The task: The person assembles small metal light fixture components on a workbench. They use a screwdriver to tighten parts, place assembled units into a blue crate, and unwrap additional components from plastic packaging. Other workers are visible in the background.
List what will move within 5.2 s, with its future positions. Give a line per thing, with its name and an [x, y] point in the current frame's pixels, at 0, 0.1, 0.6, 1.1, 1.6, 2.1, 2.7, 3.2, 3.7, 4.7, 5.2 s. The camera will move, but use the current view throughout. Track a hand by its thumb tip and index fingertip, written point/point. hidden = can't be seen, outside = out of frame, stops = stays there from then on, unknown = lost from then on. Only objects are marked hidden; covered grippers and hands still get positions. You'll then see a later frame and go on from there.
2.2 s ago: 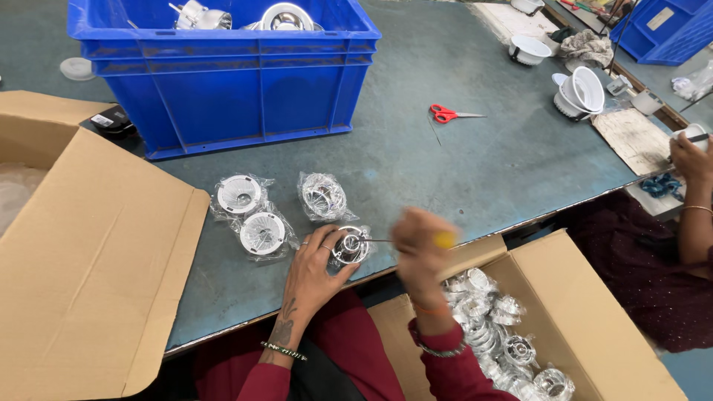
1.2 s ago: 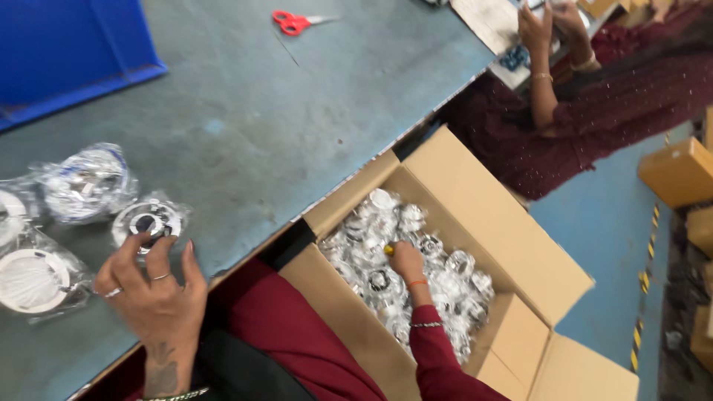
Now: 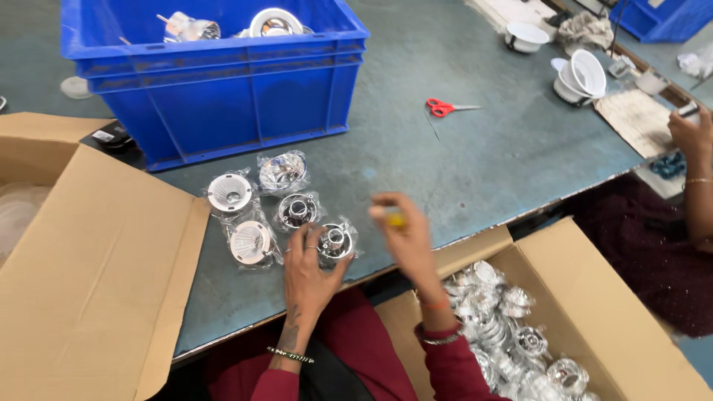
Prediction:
yellow-handled screwdriver: [390, 221] [443, 238] [381, 225] [418, 190] [418, 186] [418, 186] [418, 186] [418, 186] [418, 186] [418, 186] [411, 191]
small chrome reflector: [335, 242] [335, 241] [335, 243] [331, 244] [335, 249] [329, 252] [331, 252] [323, 245] [319, 247] [395, 170] [388, 155]
left hand: [349, 256]/[323, 227] [350, 256]/[324, 230] [350, 258]/[324, 230] [348, 259]/[323, 230] [344, 265]/[328, 221] [338, 252]/[321, 216] [325, 244]/[320, 226] [316, 242]/[303, 233] [298, 235]/[306, 233] [313, 244]/[303, 224] [361, 271]/[338, 243]
right hand: [378, 209]/[379, 203] [474, 207]/[450, 237] [394, 196]/[387, 226] [400, 200]/[389, 186] [342, 261]/[332, 225] [342, 245]/[338, 225] [345, 230]/[342, 235] [339, 249]/[346, 259] [345, 239]/[344, 242] [407, 169]/[401, 160] [414, 205]/[405, 191]

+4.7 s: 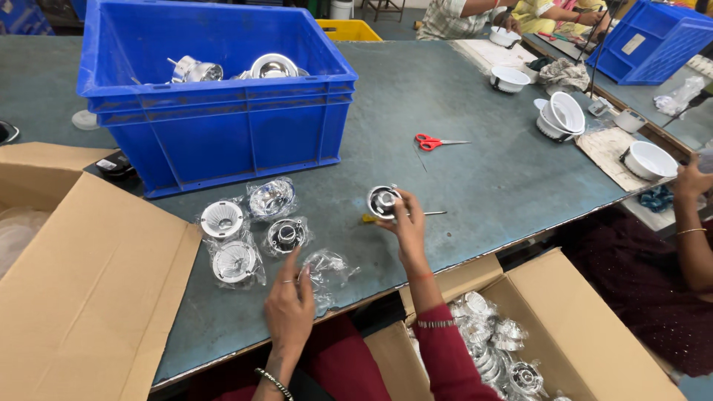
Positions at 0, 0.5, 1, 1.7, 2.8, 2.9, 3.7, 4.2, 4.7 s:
yellow-handled screwdriver: [401, 215] [401, 221] [318, 218] stops
small chrome reflector: [286, 235] [286, 235] [286, 239] [327, 291] [319, 275] [319, 275] [325, 273] [312, 272] [331, 281]
small chrome reflector: [384, 202] [377, 186] stops
bunch of clear plastic wrappers: [326, 275] [335, 273] [320, 285] [322, 307] [321, 304] [321, 304] [321, 303] [315, 307] [311, 299]
left hand: [305, 273]/[297, 253] [352, 299]/[330, 272] [322, 287]/[317, 279] [315, 272]/[317, 278] [302, 270]/[309, 277] [303, 269]/[307, 278] [333, 285]/[325, 277] [306, 277]/[313, 268] [292, 269]/[302, 264]
right hand: [396, 200]/[391, 192] [405, 235]/[397, 221] [306, 241]/[303, 219] [349, 300]/[322, 276] [333, 271]/[329, 260] [337, 270]/[332, 260] [347, 261]/[343, 253] [344, 260]/[346, 246] [346, 284]/[342, 264]

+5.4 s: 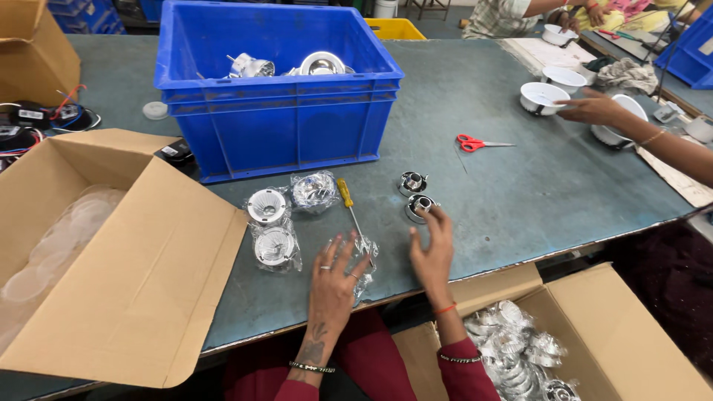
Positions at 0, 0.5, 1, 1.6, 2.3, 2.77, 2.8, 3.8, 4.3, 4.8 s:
large chrome reflector cone: [314, 190] [328, 200] [348, 248] [358, 259] [359, 267] [360, 267] [360, 267] [463, 202] [469, 202] [469, 202]
small chrome reflector: [274, 246] [274, 246] [274, 246] [274, 246] [274, 246] [274, 246] [274, 246] [274, 246] [266, 247] [313, 223]
bunch of clear plastic wrappers: [359, 265] [349, 276] [345, 296] [354, 303] [345, 311] [349, 308] [348, 308] [347, 255] [348, 252] [345, 279]
left hand: [343, 276]/[366, 254] [362, 270]/[349, 273] [341, 266]/[336, 260] [347, 275]/[337, 261] [345, 273]/[335, 295] [334, 269]/[338, 275] [334, 269]/[337, 275] [338, 278]/[353, 264] [358, 277]/[338, 252] [342, 276]/[331, 255]
right hand: [412, 231]/[416, 213] [337, 223]/[337, 218] [363, 289]/[355, 277] [366, 252]/[379, 226] [378, 237]/[386, 221] [380, 264]/[378, 238] [382, 263]/[375, 239] [448, 225]/[459, 192] [266, 267]/[272, 244] [314, 254]/[324, 240]

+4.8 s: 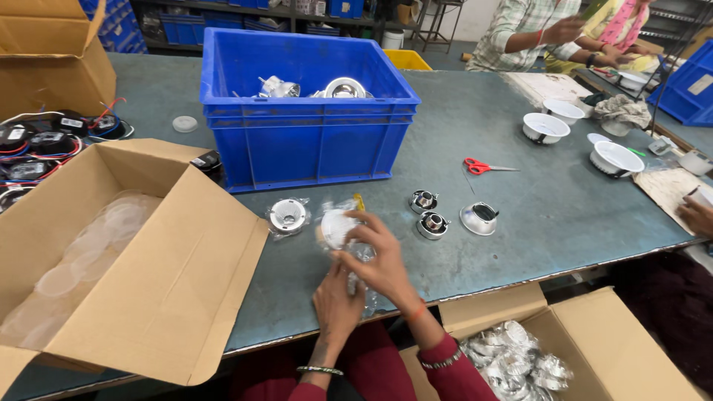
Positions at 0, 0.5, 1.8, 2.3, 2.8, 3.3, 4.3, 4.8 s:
small chrome reflector: [339, 227] [386, 275] [389, 269] [382, 286] [384, 285] [382, 292] [381, 304] [385, 299]
bunch of clear plastic wrappers: [362, 284] [361, 310] [361, 310] [358, 316] [361, 315] [357, 318] [354, 317] [364, 316]
left hand: [359, 282]/[350, 261] [365, 279]/[363, 268] [374, 286]/[364, 277] [371, 283]/[365, 280] [382, 290]/[369, 278] [374, 292]/[369, 277] [369, 286]/[367, 283] [363, 278]/[366, 279]
right hand: [338, 257]/[348, 243] [406, 277]/[395, 267] [393, 277]/[399, 255] [397, 305]/[392, 293] [385, 279]/[394, 259] [400, 271]/[396, 265] [383, 292]/[380, 280] [391, 294]/[389, 279]

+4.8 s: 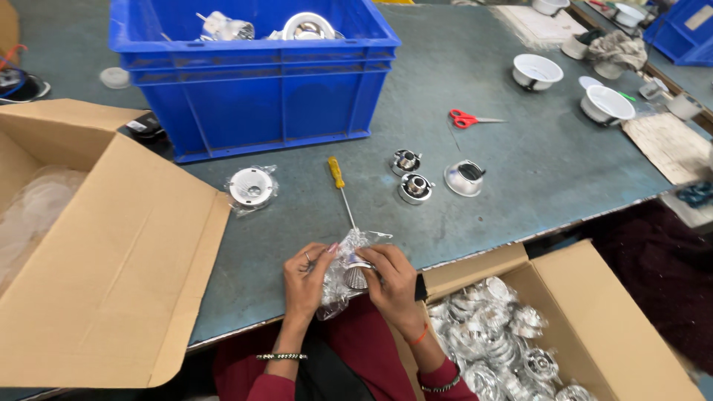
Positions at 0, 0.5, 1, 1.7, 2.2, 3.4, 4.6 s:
small chrome reflector: [358, 271] [356, 280] [458, 209] [380, 202] stops
small chrome reflector: [251, 186] [251, 186] [251, 186] [251, 186] [251, 186] [251, 186] [295, 261]
bunch of clear plastic wrappers: [335, 290] [329, 291] [340, 257] [310, 272] outside outside hidden
left hand: [332, 250]/[336, 250] [336, 250]/[335, 251] [321, 244]/[313, 239] [288, 281]/[301, 266] outside outside [300, 277]/[284, 236]
right hand: [362, 266]/[359, 251] [362, 269]/[346, 264] [465, 220]/[471, 205] [370, 239]/[379, 214] [371, 225]/[372, 222] [368, 235]/[371, 237] [291, 263]/[295, 239]

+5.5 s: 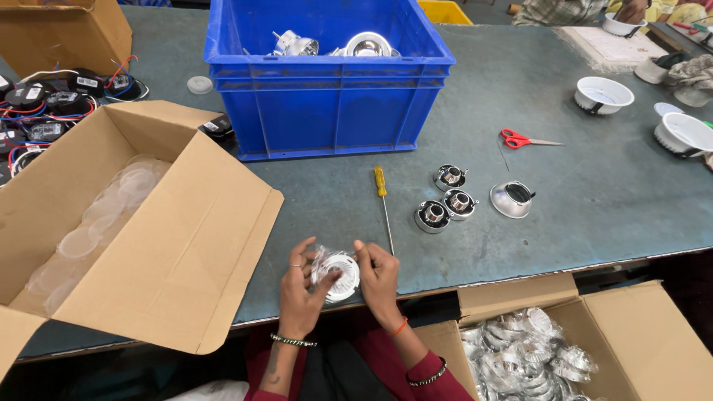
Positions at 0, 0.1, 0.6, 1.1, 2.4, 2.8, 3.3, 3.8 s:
small chrome reflector: [338, 275] [338, 272] [312, 270] [332, 273] [410, 175] stops
clear plastic wrapper: [331, 263] [331, 259] [325, 262] [328, 264] [318, 246] [339, 271] [317, 290] outside
left hand: [337, 271]/[313, 242] [344, 273]/[320, 249] [291, 263]/[302, 251] [309, 251]/[310, 245] [314, 257]/[317, 238] [348, 270]/[351, 245] [321, 273]/[317, 274] outside
right hand: [358, 243]/[362, 261] [362, 243]/[361, 259] [355, 243]/[350, 251] [340, 266]/[342, 249] [441, 253]/[433, 238] [354, 296]/[348, 300] [376, 288]/[365, 290] [360, 270]/[352, 271]

